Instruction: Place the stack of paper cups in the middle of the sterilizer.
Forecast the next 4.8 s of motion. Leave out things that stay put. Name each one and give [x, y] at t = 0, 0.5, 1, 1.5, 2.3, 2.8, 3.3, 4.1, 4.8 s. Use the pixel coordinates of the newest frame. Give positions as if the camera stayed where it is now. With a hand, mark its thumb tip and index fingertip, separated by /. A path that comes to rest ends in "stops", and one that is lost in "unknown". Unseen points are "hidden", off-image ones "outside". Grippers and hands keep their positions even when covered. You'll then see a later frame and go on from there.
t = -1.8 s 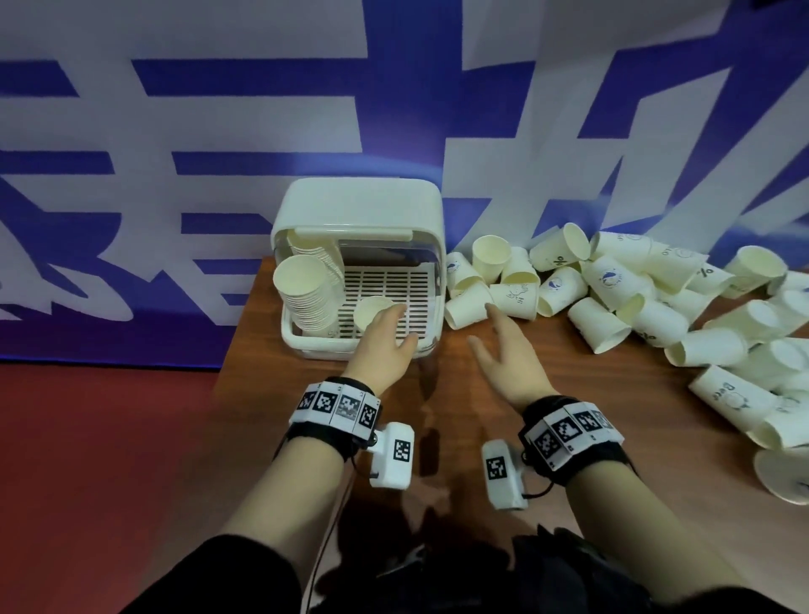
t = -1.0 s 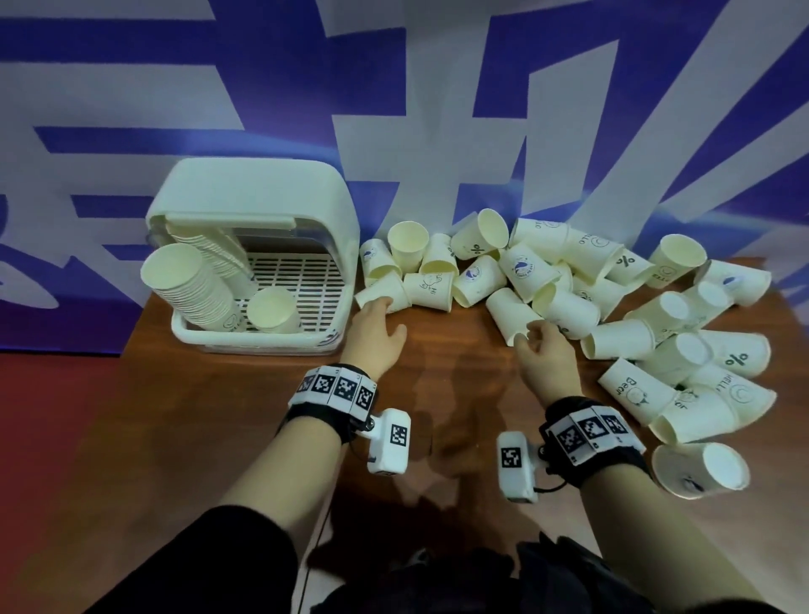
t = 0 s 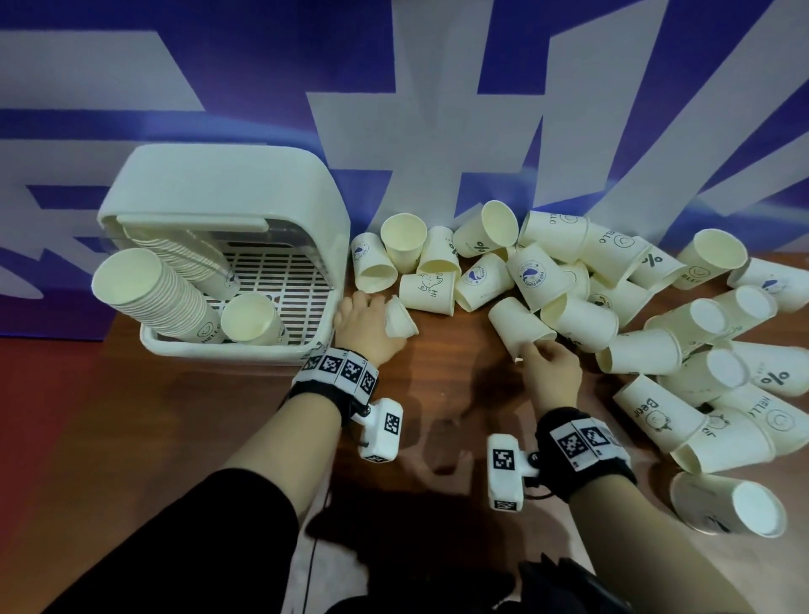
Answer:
white paper cup: [397, 319] [402, 351] [378, 374] [338, 345] [234, 289] [245, 312] [251, 327] hidden hidden
white paper cup with blue logo: [520, 327] [492, 369] [466, 374] [394, 319] [258, 244] [236, 269] [244, 296] [258, 311] [260, 314]
left hand: [405, 337]/[383, 301] [416, 375]/[388, 337] [395, 399]/[371, 351] [341, 375]/[321, 321] [248, 308]/[207, 271] [261, 321]/[228, 287] [267, 335]/[241, 300] [222, 314]/[227, 295] [222, 310]/[224, 294]
right hand: [526, 348]/[518, 357] [524, 355]/[512, 361] [495, 361]/[491, 366] [424, 327]/[409, 328] [284, 262]/[281, 257] [251, 287]/[251, 282] [252, 313]/[251, 305] [256, 328]/[259, 318] [260, 329]/[270, 304]

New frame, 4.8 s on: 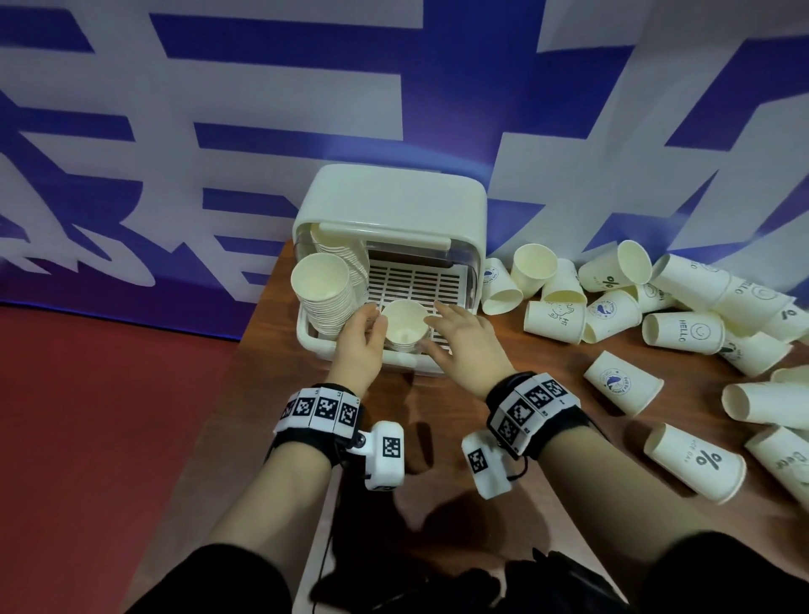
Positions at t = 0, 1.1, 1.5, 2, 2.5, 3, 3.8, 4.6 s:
white paper cup with blue logo: [623, 384] [623, 384] [623, 384] [635, 403] [612, 410] [567, 393] [436, 333] [399, 303]
white paper cup with percent sign: [695, 462] [695, 462] [697, 468] [694, 462] [691, 464] [670, 445] [546, 367] [473, 278]
left hand: [382, 317]/[377, 303] [594, 395]/[592, 358] [628, 404]/[642, 352] [618, 411]/[655, 370] [614, 429]/[621, 385] [590, 418]/[563, 369] [459, 358]/[425, 314] [418, 323]/[389, 284]
right hand: [420, 338]/[423, 316] [736, 453]/[732, 437] [742, 472]/[761, 463] [731, 464]/[731, 449] [724, 470]/[733, 449] [699, 443]/[701, 417] [569, 357]/[578, 331] [489, 295]/[493, 281]

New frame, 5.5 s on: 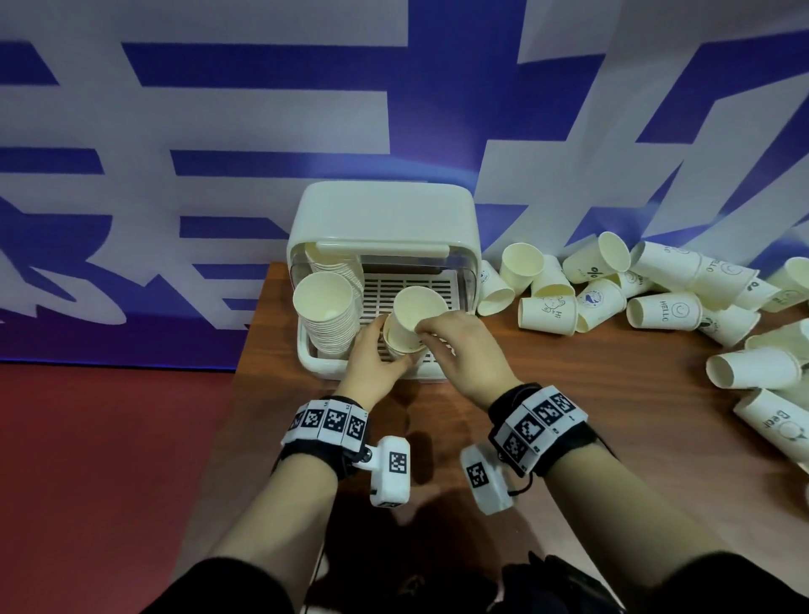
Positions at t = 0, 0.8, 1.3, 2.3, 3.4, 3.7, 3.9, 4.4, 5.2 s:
white paper cup with percent sign: [416, 315] [406, 327] [405, 328] stops
white paper cup with line drawing: [547, 313] [547, 313] [547, 313] [547, 313] [547, 313] [557, 331] [555, 341] [545, 346] [467, 338]
white paper cup with blue logo: [599, 303] [599, 303] [599, 303] [599, 303] [599, 303] [589, 321] [589, 327] [612, 317] [571, 318]
left hand: [424, 353]/[397, 315] [382, 328]/[387, 313] [385, 327]/[389, 312] [539, 351]/[530, 321] [561, 336]/[554, 293] [559, 349]/[551, 311] [561, 358]/[547, 322] [569, 363]/[525, 319] [495, 355]/[444, 312]
right hand: [424, 337]/[418, 334] [414, 346]/[416, 334] [411, 352]/[417, 323] [614, 367]/[608, 350] [620, 310]/[631, 289] [608, 322]/[606, 314] [610, 329]/[605, 328] [644, 320]/[643, 318] [607, 323]/[599, 319]

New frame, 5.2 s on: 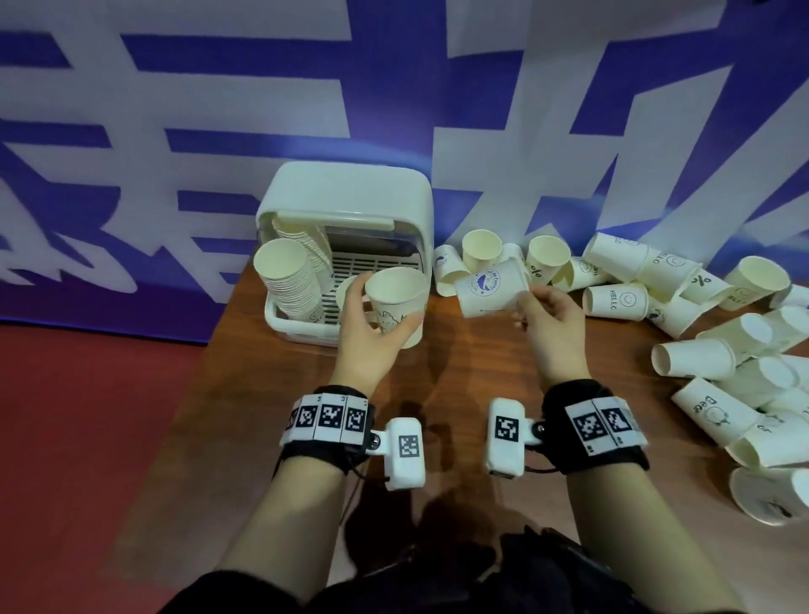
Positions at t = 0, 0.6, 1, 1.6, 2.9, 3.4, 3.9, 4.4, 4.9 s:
white paper cup with line drawing: [396, 299] [331, 272] [347, 277] [352, 302] hidden hidden hidden hidden hidden
white paper cup with blue logo: [492, 287] [431, 280] [404, 245] [356, 268] [356, 293] stops
white paper cup with blue logo: [771, 495] [771, 495] [771, 495] [771, 495] [771, 495] [771, 495] [771, 495] [771, 495] [754, 486]
left hand: [416, 314]/[375, 274] [349, 296]/[302, 255] [360, 293]/[325, 255] [370, 305]/[339, 273] [338, 293]/[341, 277] [357, 287]/[348, 257] [480, 356]/[470, 312] [653, 431]/[641, 377] [739, 443]/[745, 388]
right hand: [521, 292]/[516, 289] [459, 285]/[456, 280] [432, 264]/[430, 260] [375, 283]/[368, 282] [368, 301]/[376, 274] [409, 311]/[424, 276] [538, 361]/[558, 325] [761, 434]/[769, 407] [786, 499]/outside

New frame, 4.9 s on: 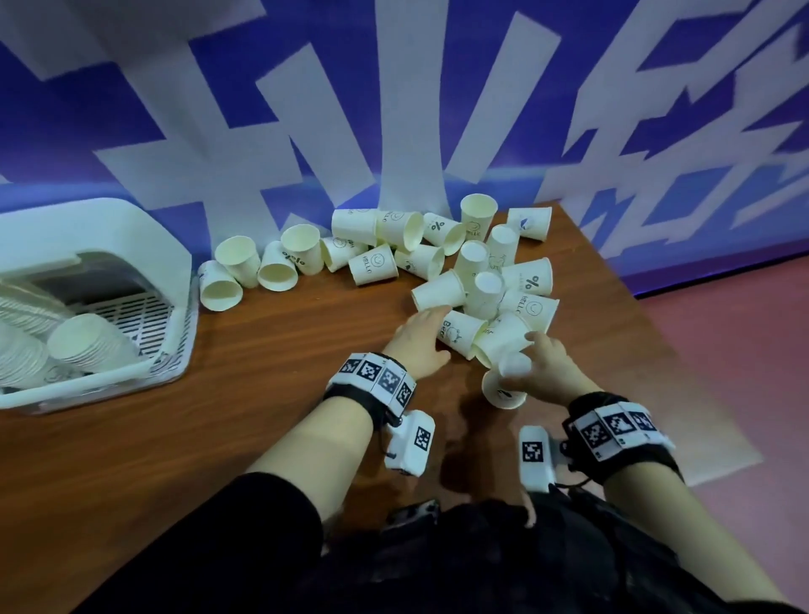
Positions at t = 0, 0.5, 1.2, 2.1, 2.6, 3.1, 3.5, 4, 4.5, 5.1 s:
white paper cup with deer print: [460, 333] [470, 336] [431, 360] [244, 359] [114, 356] [26, 311] [42, 309] [88, 333] [88, 352] hidden
white paper cup with blue logo: [507, 380] [508, 385] [485, 388] [329, 361] [215, 364] [146, 313] [112, 284] [59, 292] [67, 320] [88, 333]
left hand: [448, 350]/[448, 303] [465, 347]/[478, 303] [434, 383]/[427, 342] [249, 375]/[213, 340] [114, 369]/[68, 333] [30, 326]/outside [45, 323]/outside [88, 344]/[54, 307] [84, 349]/[65, 315] [61, 353]/[70, 334]
right hand: [494, 381]/[525, 337] [502, 388]/[512, 360] [480, 400]/[487, 371] [308, 388]/[314, 343] [174, 373]/[213, 329] [96, 306]/[123, 276] [60, 280]/[92, 249] [6, 290]/[42, 253] [22, 328]/[33, 287] [41, 349]/[62, 310]

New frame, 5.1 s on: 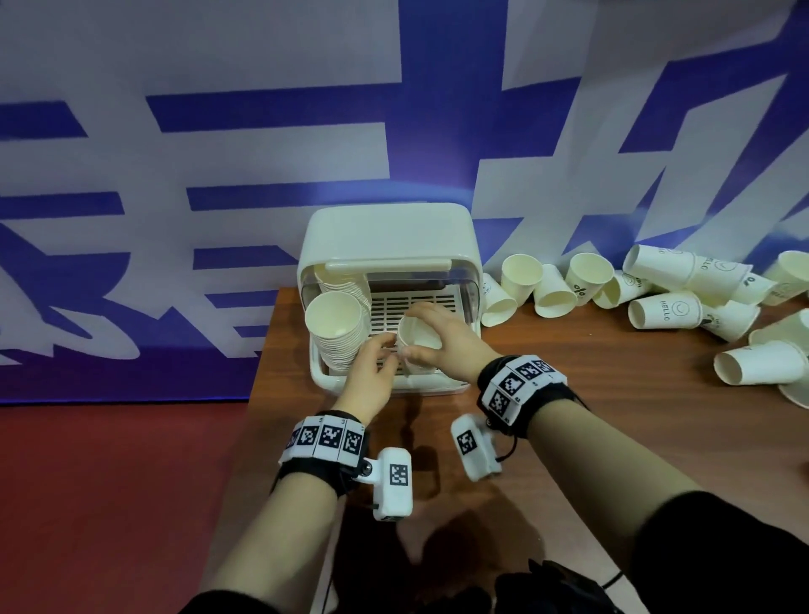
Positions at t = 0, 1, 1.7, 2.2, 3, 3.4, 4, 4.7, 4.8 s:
white paper cup with deer print: outside outside outside outside outside [798, 463] [698, 406] [548, 365] [532, 364]
white paper cup with black print: [760, 365] [760, 365] [760, 365] [760, 365] [771, 375] [765, 391] [680, 389] [496, 377] [476, 376]
left hand: [394, 352]/[394, 332] [519, 342]/[497, 302] outside outside [796, 396]/[769, 344] outside/[751, 351] [722, 400]/[657, 353] [527, 391]/[466, 357] [508, 390]/[446, 358]
right hand: [401, 350]/[405, 311] [657, 364]/[680, 344] outside outside outside outside outside [627, 375]/[631, 336] [608, 373]/[610, 334]

